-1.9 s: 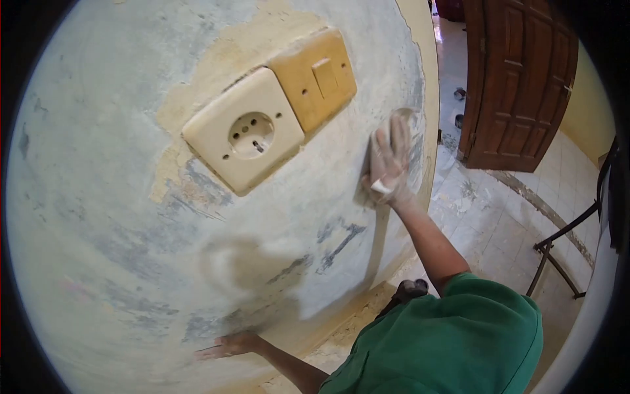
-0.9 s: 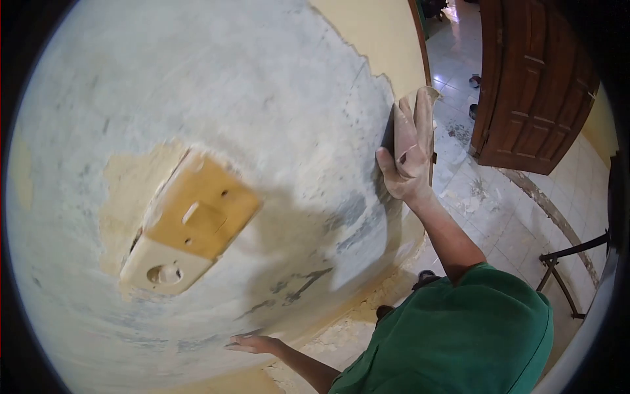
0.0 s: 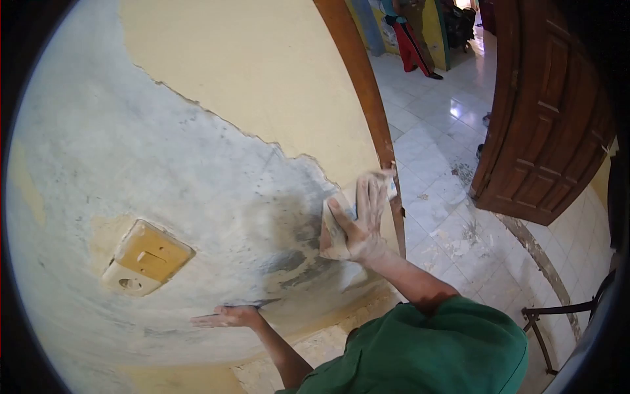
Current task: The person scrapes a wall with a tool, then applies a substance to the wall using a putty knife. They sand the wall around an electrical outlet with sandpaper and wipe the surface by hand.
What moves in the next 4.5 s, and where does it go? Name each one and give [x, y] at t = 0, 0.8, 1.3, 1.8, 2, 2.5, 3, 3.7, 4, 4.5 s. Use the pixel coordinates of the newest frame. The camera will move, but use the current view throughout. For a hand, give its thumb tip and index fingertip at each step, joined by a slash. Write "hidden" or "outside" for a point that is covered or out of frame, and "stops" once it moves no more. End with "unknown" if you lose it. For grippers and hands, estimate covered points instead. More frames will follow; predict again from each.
folded reddish-brown sandpaper: [352, 212] [356, 210] [309, 251] [250, 278] [303, 261] [260, 268] [258, 261] [300, 239] [233, 300] [230, 304]
left hand: [216, 309]/[193, 320] [235, 311]/[218, 310] [204, 319]/[180, 315] [194, 327]/[152, 334] [198, 328]/[153, 334] [206, 328]/[163, 333] [204, 327]/[168, 331] [156, 333]/[142, 335] stops
right hand: [334, 226]/[340, 191] [331, 222]/[339, 190] [300, 257]/[295, 229] [250, 276]/[237, 261] [280, 259]/[292, 239] [244, 263]/[254, 247] [243, 264]/[255, 240] [275, 241]/[299, 213] [225, 291]/[216, 280] [228, 300]/[216, 289]

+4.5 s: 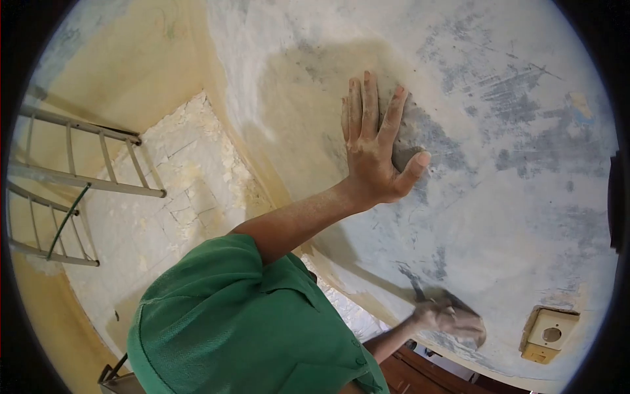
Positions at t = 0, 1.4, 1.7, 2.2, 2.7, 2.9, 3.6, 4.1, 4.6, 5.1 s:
folded reddish-brown sandpaper: [463, 325] [470, 360] [459, 323] [462, 333] [463, 307] [490, 357] [453, 342] [457, 321] [477, 346] [473, 351]
left hand: [428, 159]/[400, 88] [416, 156]/[390, 96] [419, 160]/[396, 98] [395, 152]/[367, 95] [384, 151]/[355, 98] [342, 99]/[310, 67] [247, 59]/[256, 60] [415, 91]/[375, 20] [415, 130]/[397, 51] [394, 120]/[367, 58]
right hand: [458, 304]/[484, 326] [473, 343]/[480, 354] [451, 297]/[480, 326] [465, 316]/[484, 340] [454, 288]/[487, 310] [488, 337]/[498, 351] [460, 331]/[467, 340] [455, 311]/[470, 328] [478, 331]/[488, 346] [474, 335]/[487, 348]

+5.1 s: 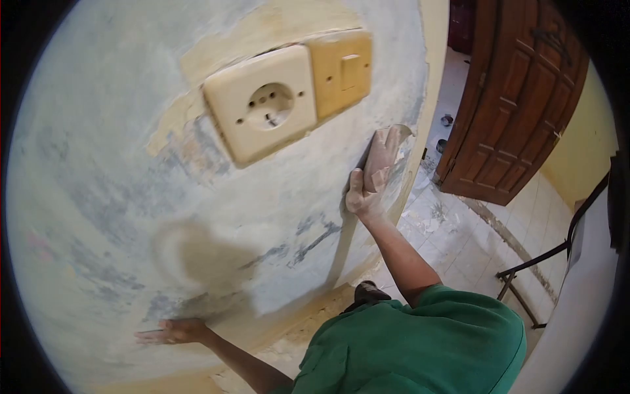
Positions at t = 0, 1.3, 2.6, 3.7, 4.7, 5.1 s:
folded reddish-brown sandpaper: [383, 160] [411, 227] [410, 230] [426, 224] hidden hidden
left hand: [160, 323]/[135, 333] [344, 271]/[343, 275] [389, 241]/[386, 237] [418, 238]/[406, 240] unknown
right hand: [358, 167]/[380, 134] [411, 233]/[405, 225] [416, 220]/[403, 217] [439, 209]/[430, 203] [448, 164]/[442, 166] [441, 160]/[434, 162]

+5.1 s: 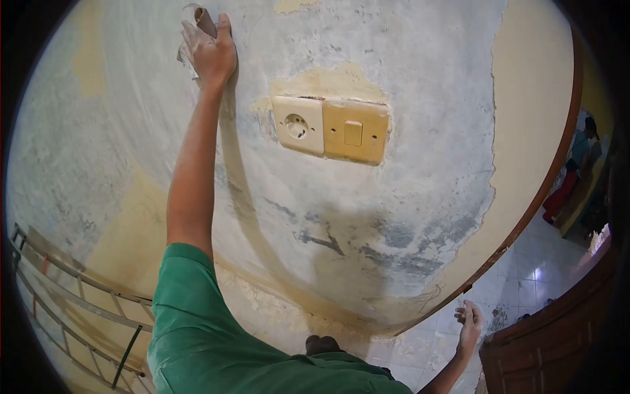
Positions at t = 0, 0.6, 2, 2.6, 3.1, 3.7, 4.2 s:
folded reddish-brown sandpaper: [196, 39] [195, 35] [200, 139] [187, 153] [205, 169] [225, 210] [194, 136]
left hand: [225, 16]/[193, 15] [222, 23]/[192, 25] [224, 135]/[209, 131] [205, 147]/[193, 149] [216, 163]/[199, 154] [231, 204]/[219, 198] [207, 134]/[187, 120]
right hand: [470, 307]/[466, 303] [499, 211]/[503, 202] [435, 201]/[471, 177] unknown

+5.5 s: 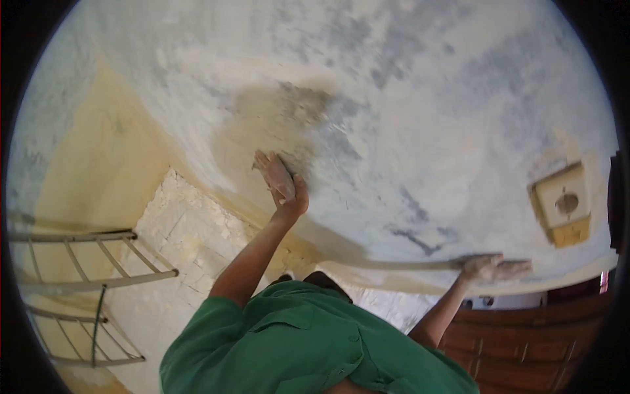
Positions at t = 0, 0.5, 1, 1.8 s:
folded reddish-brown sandpaper: [278, 177] [237, 252] [225, 289] [252, 276]
left hand: [299, 172]/[270, 151] [237, 242]/[238, 247] [225, 278]/[226, 280] [256, 264]/[258, 267]
right hand: [502, 255]/[529, 262] [391, 268]/[424, 263] [440, 351]/[433, 330] [436, 350]/[432, 346]

